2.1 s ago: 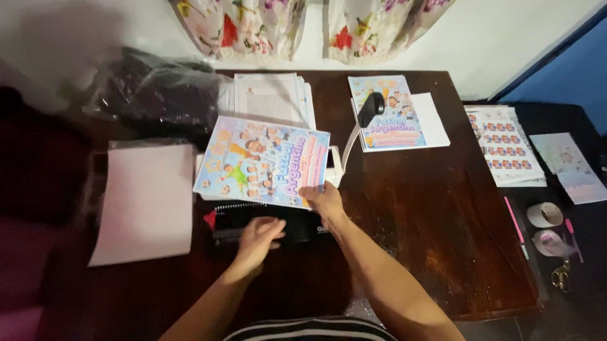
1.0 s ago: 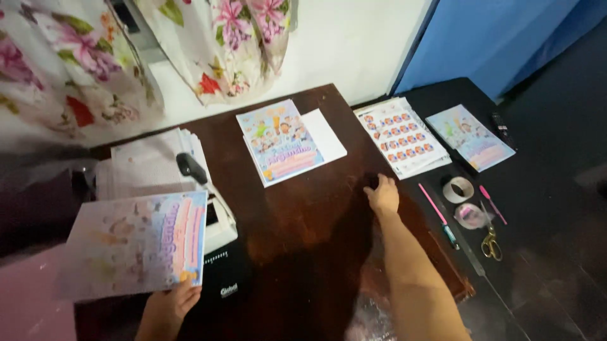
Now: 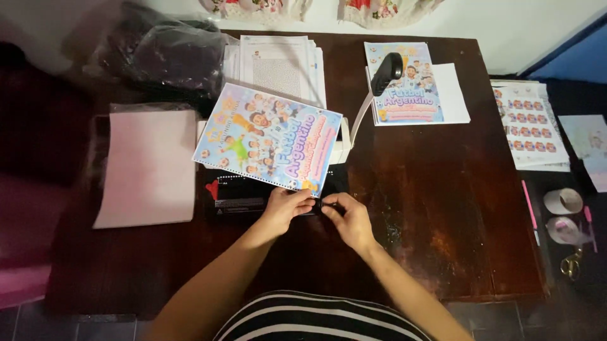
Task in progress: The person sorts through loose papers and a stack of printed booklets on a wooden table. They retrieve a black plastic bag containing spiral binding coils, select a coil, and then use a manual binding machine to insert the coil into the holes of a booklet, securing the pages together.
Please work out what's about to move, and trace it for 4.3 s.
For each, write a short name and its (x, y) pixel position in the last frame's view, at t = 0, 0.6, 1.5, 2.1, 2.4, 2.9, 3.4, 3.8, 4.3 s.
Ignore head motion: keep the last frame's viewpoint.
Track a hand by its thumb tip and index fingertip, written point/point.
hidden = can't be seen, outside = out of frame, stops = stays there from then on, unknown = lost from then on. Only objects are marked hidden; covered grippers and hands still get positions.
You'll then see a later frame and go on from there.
right hand: (324, 210)/(326, 202) (324, 197)/(325, 191) (318, 199)/(316, 191) (317, 205)/(321, 199) (318, 206)/(322, 202) (318, 205)/(319, 199) (318, 203)/(320, 199) (321, 199)/(320, 199) (313, 205)/(322, 198)

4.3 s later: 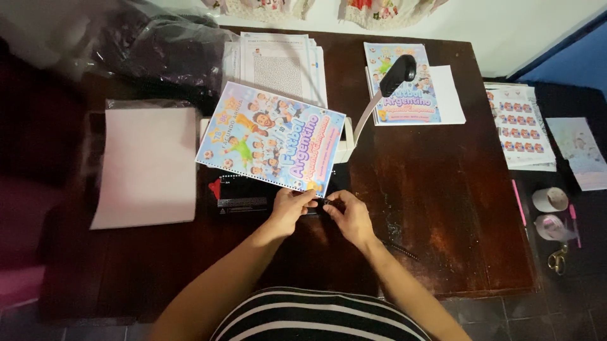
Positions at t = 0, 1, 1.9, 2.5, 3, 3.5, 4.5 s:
black spiral binding coil: (372, 231) (360, 222) (352, 221) (342, 216) stops
left hand: (313, 191)/(312, 189) (313, 190)/(312, 188) (313, 193)/(312, 190) (312, 194)/(312, 189) (322, 205)/(321, 197) (320, 198)/(319, 195) (317, 200)/(319, 197)
right hand: (323, 204)/(330, 197) (323, 201)/(326, 200) (320, 202)/(322, 199) (323, 195)/(321, 195) (321, 186)/(320, 186) stops

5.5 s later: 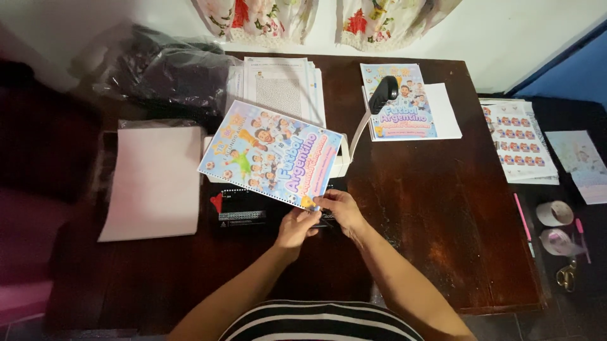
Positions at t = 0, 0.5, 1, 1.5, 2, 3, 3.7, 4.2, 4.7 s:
left hand: (315, 211)/(315, 212) (313, 213)/(313, 209) (312, 210)/(313, 208) (313, 209)/(314, 209) (312, 206)/(314, 209) (311, 203)/(311, 211) (310, 203)/(310, 207) (308, 200)/(308, 208) (307, 207)/(308, 207)

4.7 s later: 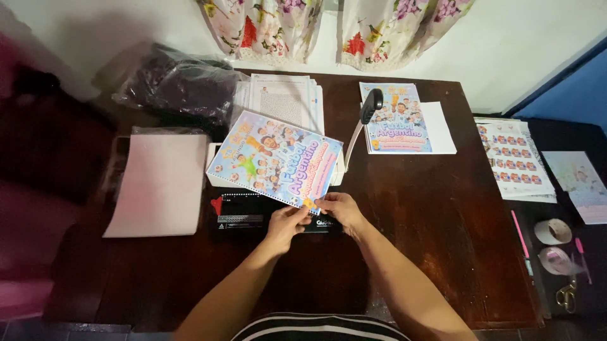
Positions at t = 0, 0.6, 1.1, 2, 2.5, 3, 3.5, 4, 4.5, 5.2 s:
black spiral binding coil: (335, 228) (333, 228) (330, 227) (330, 225) (329, 223) (326, 223) (328, 219) stops

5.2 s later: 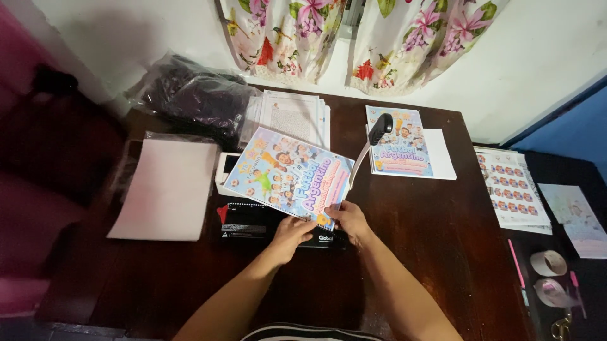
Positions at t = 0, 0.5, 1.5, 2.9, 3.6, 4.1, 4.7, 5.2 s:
black spiral binding coil: (330, 231) (328, 231) (322, 229) (319, 224) (321, 226) (319, 225) (317, 224) (313, 223)

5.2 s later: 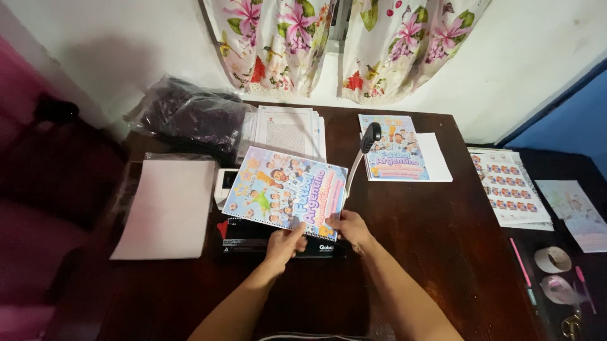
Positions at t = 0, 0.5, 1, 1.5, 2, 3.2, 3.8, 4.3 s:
black spiral binding coil: (310, 235) (314, 234) (311, 231) (308, 230) (302, 229) (302, 227) (298, 227) (297, 225)
left hand: (303, 227)/(302, 236) (285, 230)/(287, 227) (270, 226)/(271, 223) (305, 229)/(305, 230) (301, 225)/(300, 231) (296, 228)/(295, 226) stops
right hand: (326, 220)/(329, 221) (332, 219)/(330, 219) (332, 218)/(332, 221) (338, 243)/(341, 238) (337, 232)/(337, 240) (338, 229)/(338, 242) stops

